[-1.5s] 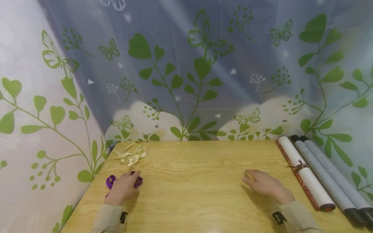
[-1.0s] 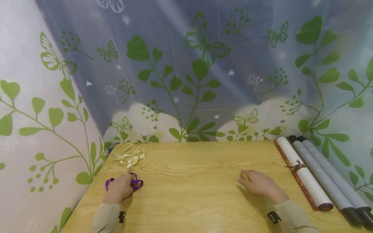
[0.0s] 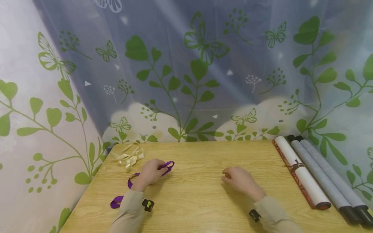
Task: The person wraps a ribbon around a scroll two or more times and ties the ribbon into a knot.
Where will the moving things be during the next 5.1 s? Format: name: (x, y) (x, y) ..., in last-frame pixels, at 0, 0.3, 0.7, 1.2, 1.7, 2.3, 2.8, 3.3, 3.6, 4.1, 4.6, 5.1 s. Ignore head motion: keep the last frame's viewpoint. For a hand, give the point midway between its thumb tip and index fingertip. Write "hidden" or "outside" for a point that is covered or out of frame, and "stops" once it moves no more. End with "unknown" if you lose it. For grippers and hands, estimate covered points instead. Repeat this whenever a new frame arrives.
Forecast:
purple ribbon: (133, 179) (146, 175) (192, 172) (196, 167) (208, 142) (206, 150) (205, 159) (206, 162) (206, 162) (205, 170) (207, 169) (207, 172)
left hand: (168, 168) (183, 164) (200, 160) (194, 156) (184, 150) (170, 156) (160, 163) (152, 167) (150, 167) (148, 169) (153, 171) (151, 173)
right hand: (220, 174) (210, 170) (201, 157) (218, 143) (230, 137) (246, 143) (249, 155) (257, 159) (258, 159) (257, 164) (254, 171) (260, 169)

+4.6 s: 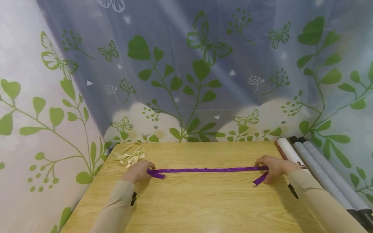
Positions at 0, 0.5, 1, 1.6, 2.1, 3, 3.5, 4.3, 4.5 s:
white scroll with red edge: (301, 166) (301, 166) (301, 166) (301, 166) (301, 166) (298, 171) (295, 167) (290, 160) (283, 158)
left hand: (154, 171) (152, 173) (154, 173) (154, 174) (158, 170) (165, 168) (166, 169) (170, 167) (172, 167)
right hand: (256, 173) (262, 171) (265, 171) (267, 173) (264, 163) (291, 162) unknown

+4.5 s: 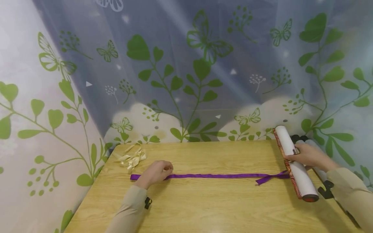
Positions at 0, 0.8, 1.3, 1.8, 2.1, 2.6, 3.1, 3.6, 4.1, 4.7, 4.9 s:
white scroll with red edge: (293, 162) (267, 163) (244, 165) (226, 167) (215, 170) (209, 173) (210, 175) stops
left hand: (174, 168) (182, 168) (191, 167) (201, 165) (204, 161) (203, 162) (202, 162) (202, 165) (197, 172) (197, 170) (198, 168)
right hand: (282, 153) (258, 151) (237, 152) (221, 155) (211, 158) (205, 163) (205, 162) (205, 163) (214, 170) (214, 168) (214, 166)

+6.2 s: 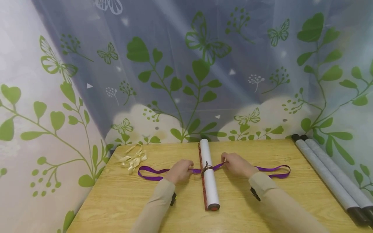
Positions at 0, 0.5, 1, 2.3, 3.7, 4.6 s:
purple ribbon: (215, 168) (215, 166) (214, 160) (204, 155) (208, 156) (208, 158)
left hand: (192, 167) (193, 161) (201, 153) (197, 142) (202, 150) (205, 154)
right hand: (223, 161) (225, 153) (214, 142) (199, 143) (203, 140) (202, 140)

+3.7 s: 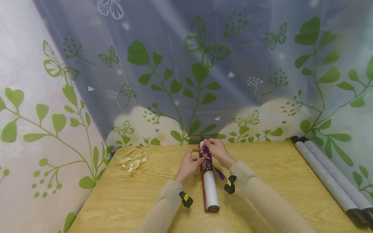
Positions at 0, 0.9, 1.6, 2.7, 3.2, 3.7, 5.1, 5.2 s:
purple ribbon: (207, 157) (207, 159) (205, 157) (205, 157) (207, 161) (206, 166) stops
left hand: (202, 152) (204, 155) (201, 150) (190, 146) (178, 155) (167, 163) (164, 161) (168, 161)
right hand: (203, 142) (201, 141) (202, 143) (223, 133) (242, 134) (250, 142) unknown

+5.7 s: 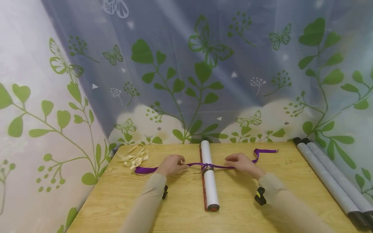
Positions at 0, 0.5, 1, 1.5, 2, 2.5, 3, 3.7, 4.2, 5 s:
left hand: (186, 162) (194, 163) (201, 154) (198, 148) (198, 144) (200, 144) (202, 144) (201, 145) (201, 144) (192, 164)
right hand: (224, 158) (219, 168) (221, 155) (238, 136) (249, 132) (222, 133) (210, 137) (201, 141) (201, 143) (205, 140)

